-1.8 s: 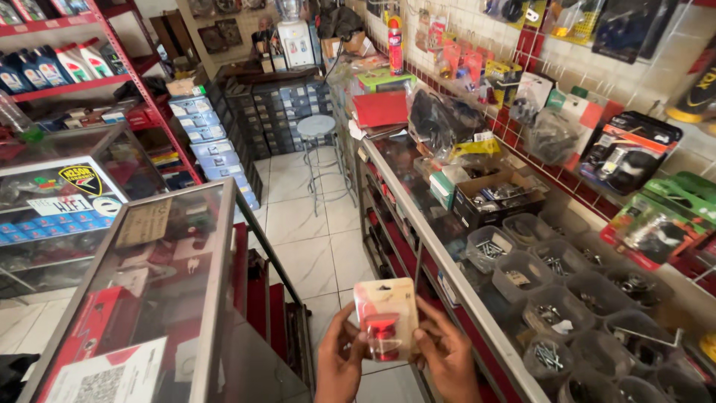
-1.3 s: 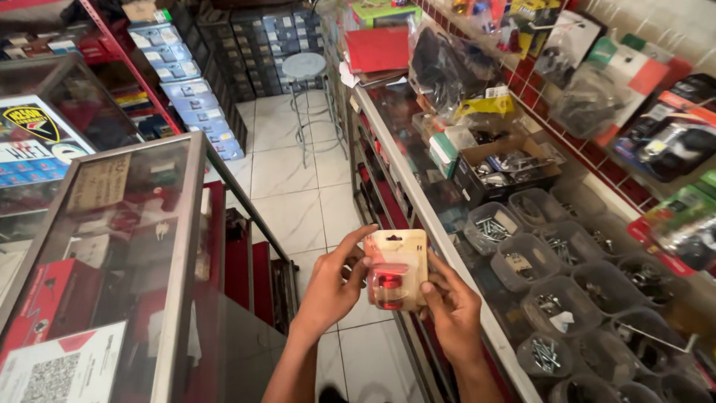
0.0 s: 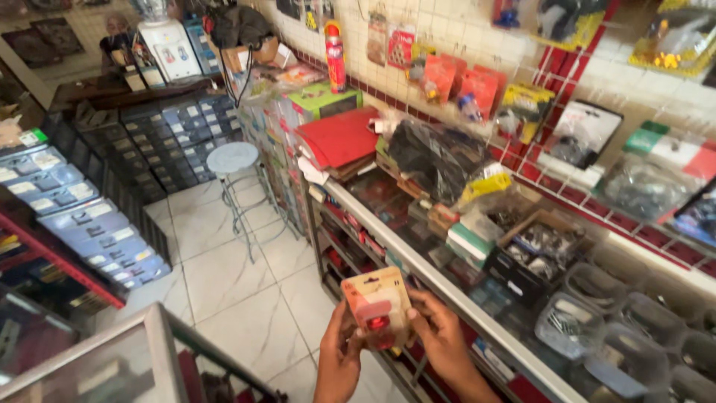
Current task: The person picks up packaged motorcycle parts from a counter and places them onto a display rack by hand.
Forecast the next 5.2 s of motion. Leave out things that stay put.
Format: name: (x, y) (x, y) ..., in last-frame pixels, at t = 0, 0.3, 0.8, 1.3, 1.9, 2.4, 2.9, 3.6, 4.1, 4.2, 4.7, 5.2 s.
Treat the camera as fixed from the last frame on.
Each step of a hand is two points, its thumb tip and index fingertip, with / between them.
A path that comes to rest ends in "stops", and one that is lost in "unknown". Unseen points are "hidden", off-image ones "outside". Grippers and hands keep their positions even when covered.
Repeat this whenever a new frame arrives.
red reservoir in beige blister pack: (379, 309) (362, 278) (366, 205) (408, 179) (442, 110) outside outside outside outside outside outside outside
left hand: (361, 328)/(347, 299) (343, 290)/(333, 263) (350, 204)/(348, 187) (388, 160)/(389, 146) (398, 74)/(409, 59) outside outside outside outside outside outside outside
right hand: (409, 310)/(401, 293) (385, 269)/(378, 258) (387, 194)/(384, 185) (425, 166)/(433, 154) (436, 101)/(457, 80) outside outside outside outside outside (459, 0)/outside (465, 7)/outside

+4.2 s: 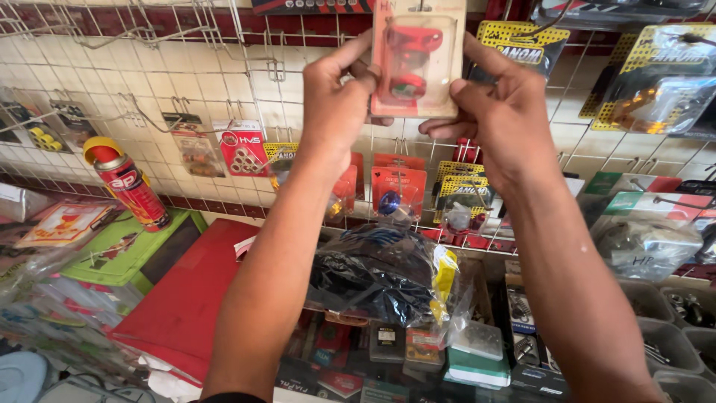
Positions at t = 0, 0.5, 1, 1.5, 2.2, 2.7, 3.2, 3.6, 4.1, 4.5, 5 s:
red reservoir in beige blister pack: (416, 54) (419, 68) (418, 62) (418, 56) (429, 56) (419, 76) (419, 76) (419, 76) hidden hidden hidden
left hand: (379, 66)/(386, 27) (377, 93)/(384, 53) (379, 93)/(378, 59) (393, 59)/(376, 21) (413, 60)/(412, 25) (407, 126)/(369, 68) (408, 254)/(395, 210) (385, 349)/(371, 317) outside outside outside
right hand: (452, 85)/(453, 34) (441, 131)/(477, 59) (436, 132)/(416, 70) (437, 128)/(418, 63) (436, 131)/(421, 72) (425, 147)/(435, 86) (428, 276)/(433, 238) (408, 366)/(404, 331) outside outside outside

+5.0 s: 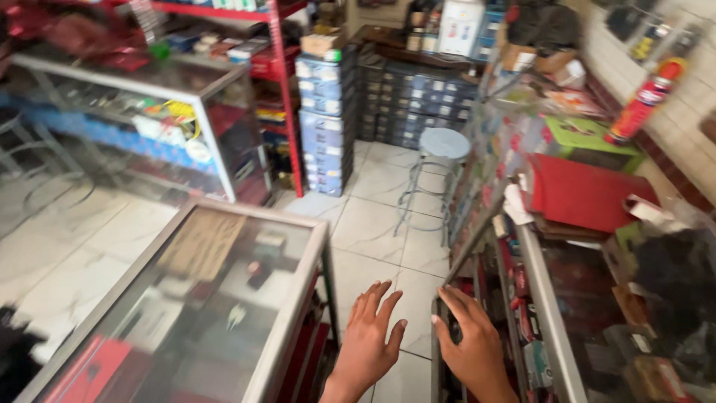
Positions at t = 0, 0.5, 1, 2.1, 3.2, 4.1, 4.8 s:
left hand: (403, 323)/(398, 293) outside/(308, 391) outside unknown
right hand: (436, 317)/(442, 287) outside/(349, 371) outside unknown

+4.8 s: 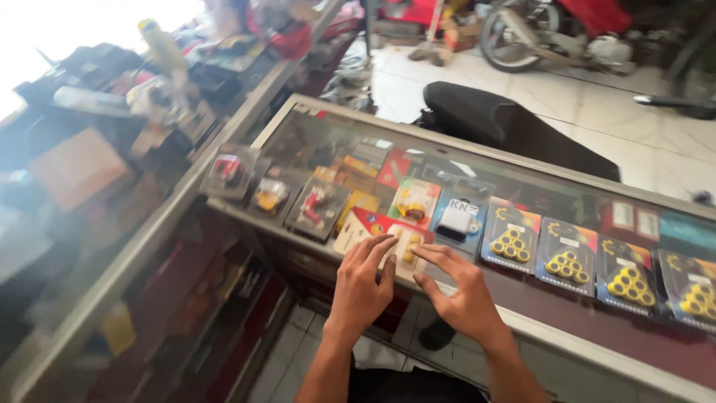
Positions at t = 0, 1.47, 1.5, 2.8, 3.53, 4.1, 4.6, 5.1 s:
gold reservoir in green-white-red Brembo pack: (414, 203) (474, 206) (474, 204) (480, 209) (485, 255) outside outside outside
left hand: (392, 258)/(395, 238) (467, 215)/(450, 203) (466, 212)/(451, 201) (474, 179)/(466, 191) (480, 224)/(484, 233) outside/(516, 352) outside outside
right hand: (416, 278)/(414, 249) (476, 215)/(485, 202) (477, 214)/(486, 200) (477, 225)/(506, 200) (473, 283)/(533, 243) outside outside unknown

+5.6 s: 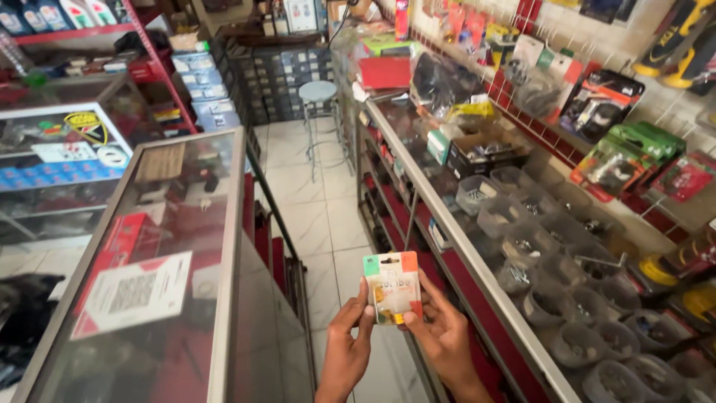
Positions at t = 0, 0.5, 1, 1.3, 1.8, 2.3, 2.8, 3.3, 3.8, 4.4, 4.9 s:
gold reservoir in green-white-red Brembo pack: (393, 289) (376, 224) (385, 157) (388, 129) (391, 112) (372, 81) (349, 55) (354, 39) (378, 20) outside outside
left hand: (373, 309)/(365, 277) (363, 242)/(354, 218) (375, 168)/(367, 153) (374, 141)/(371, 126) (385, 123)/(377, 105) (364, 89)/(361, 78) (339, 63)/(338, 53) (345, 47)/(345, 38) (368, 28)/(371, 20) outside outside
right hand: (408, 314)/(419, 273) (385, 242)/(399, 214) (393, 173)/(404, 153) (397, 143)/(407, 126) (399, 124)/(408, 112) (376, 91)/(389, 82) (351, 64)/(364, 55) (355, 47)/(368, 39) (376, 28)/(390, 17) outside outside

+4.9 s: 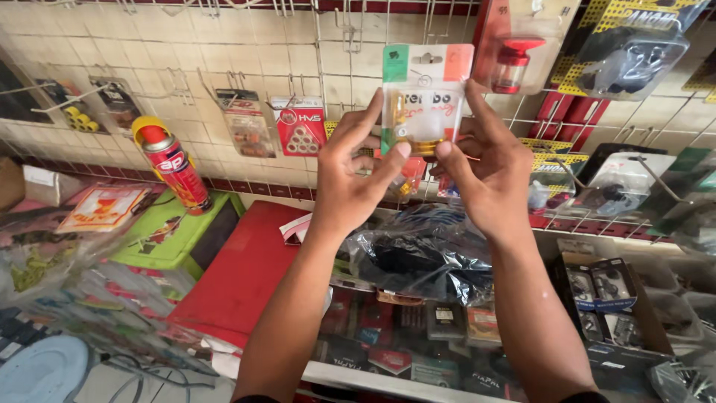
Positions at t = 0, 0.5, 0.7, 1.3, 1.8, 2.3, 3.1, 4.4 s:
gold reservoir in green-white-red Brembo pack: (424, 100) (424, 91) (429, 81) (439, 64) (442, 59) (441, 57) (437, 58) (440, 69)
left hand: (405, 149)/(383, 90) (405, 128)/(388, 78) (409, 114)/(397, 63) (431, 51)/(436, 23) (434, 42)/(441, 26) (429, 35)/(440, 23) (416, 44)/(430, 34) (413, 115)/(430, 62)
right hand: (441, 144)/(471, 85) (434, 126)/(464, 75) (436, 116)/(465, 67) (440, 105)/(468, 60) (433, 127)/(426, 92) (432, 111)/(429, 70) (442, 112)/(427, 68) (520, 94)/(510, 49)

